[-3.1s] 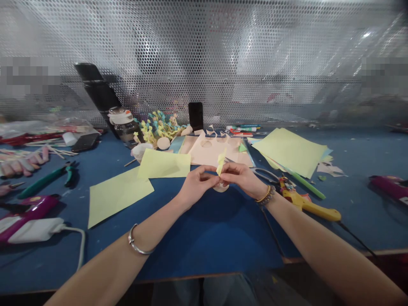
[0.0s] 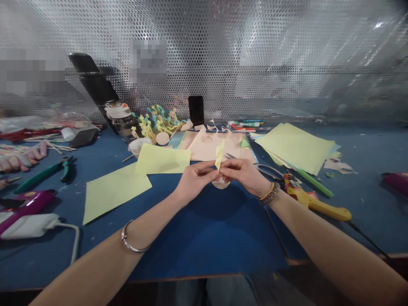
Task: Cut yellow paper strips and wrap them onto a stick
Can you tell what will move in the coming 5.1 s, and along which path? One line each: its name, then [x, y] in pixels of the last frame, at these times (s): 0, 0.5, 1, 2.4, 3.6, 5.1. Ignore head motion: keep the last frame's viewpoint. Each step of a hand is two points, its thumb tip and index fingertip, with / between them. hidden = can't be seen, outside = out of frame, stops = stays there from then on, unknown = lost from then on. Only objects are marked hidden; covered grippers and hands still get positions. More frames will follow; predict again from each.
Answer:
left hand: [221, 172]/[222, 161] [221, 173]/[220, 162] [218, 171]/[218, 168] stops

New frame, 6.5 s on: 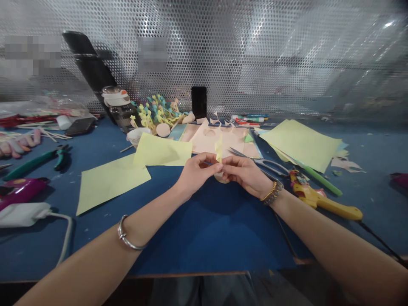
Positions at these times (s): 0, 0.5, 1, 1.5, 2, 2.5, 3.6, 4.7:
left hand: [223, 166]/[220, 163] [222, 166]/[220, 164] [222, 166]/[220, 163] [215, 161]/[217, 156] [219, 156]/[219, 151] [220, 157]/[219, 152] [220, 154]/[219, 150] [223, 160]/[220, 153]
right hand: [221, 166]/[221, 168] [221, 166]/[221, 168] [221, 166]/[221, 168] [220, 166]/[221, 168] [219, 168]/[220, 170] [216, 174]/[217, 173] [217, 171]/[216, 167] [218, 169]/[217, 171]

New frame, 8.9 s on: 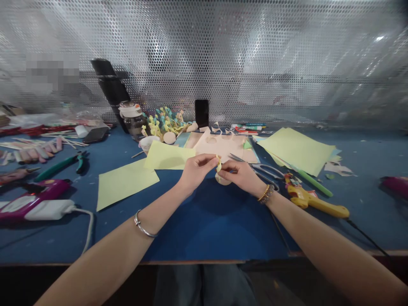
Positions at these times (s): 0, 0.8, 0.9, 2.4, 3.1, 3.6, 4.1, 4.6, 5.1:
stick wrapped in yellow paper: [219, 164] [219, 166] [219, 166] [229, 152] [228, 154] [227, 155] [225, 154] [229, 159] [229, 160]
left hand: [220, 159]/[220, 159] [220, 160]/[221, 161] [220, 160]/[220, 161] [224, 164]/[221, 157] [224, 170]/[223, 167] [225, 170]/[225, 167] [225, 171]/[224, 168] [226, 173]/[226, 172] [226, 174]/[226, 172]
right hand: [219, 173]/[218, 175] [218, 174]/[217, 177] [218, 174]/[217, 177] [226, 160]/[224, 163] [226, 161]/[223, 163] [223, 163]/[220, 162] [226, 160]/[222, 160] [229, 157]/[227, 160] [231, 155]/[228, 157]

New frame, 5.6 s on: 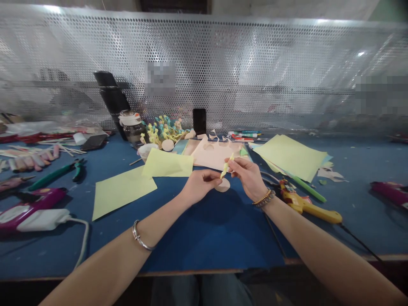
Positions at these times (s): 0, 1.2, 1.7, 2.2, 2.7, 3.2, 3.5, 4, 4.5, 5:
stick wrapped in yellow paper: [226, 167] [227, 164] [227, 163] [225, 161] [225, 161] [217, 158] [215, 157] stops
left hand: [223, 181]/[224, 179] [223, 180]/[222, 180] [223, 178]/[222, 179] [221, 177]/[221, 177] [222, 177]/[221, 177] [219, 172]/[216, 170] [217, 171]/[215, 169] [218, 170]/[216, 168] [219, 171]/[217, 169] [217, 170]/[214, 167]
right hand: [229, 162]/[225, 162] [218, 174]/[216, 171] [218, 174]/[215, 171] [218, 172]/[215, 173] [218, 171]/[216, 172] [226, 148]/[232, 121] [219, 132]/[226, 110] [215, 164]/[214, 164] [219, 164]/[216, 161] [220, 164]/[216, 166]

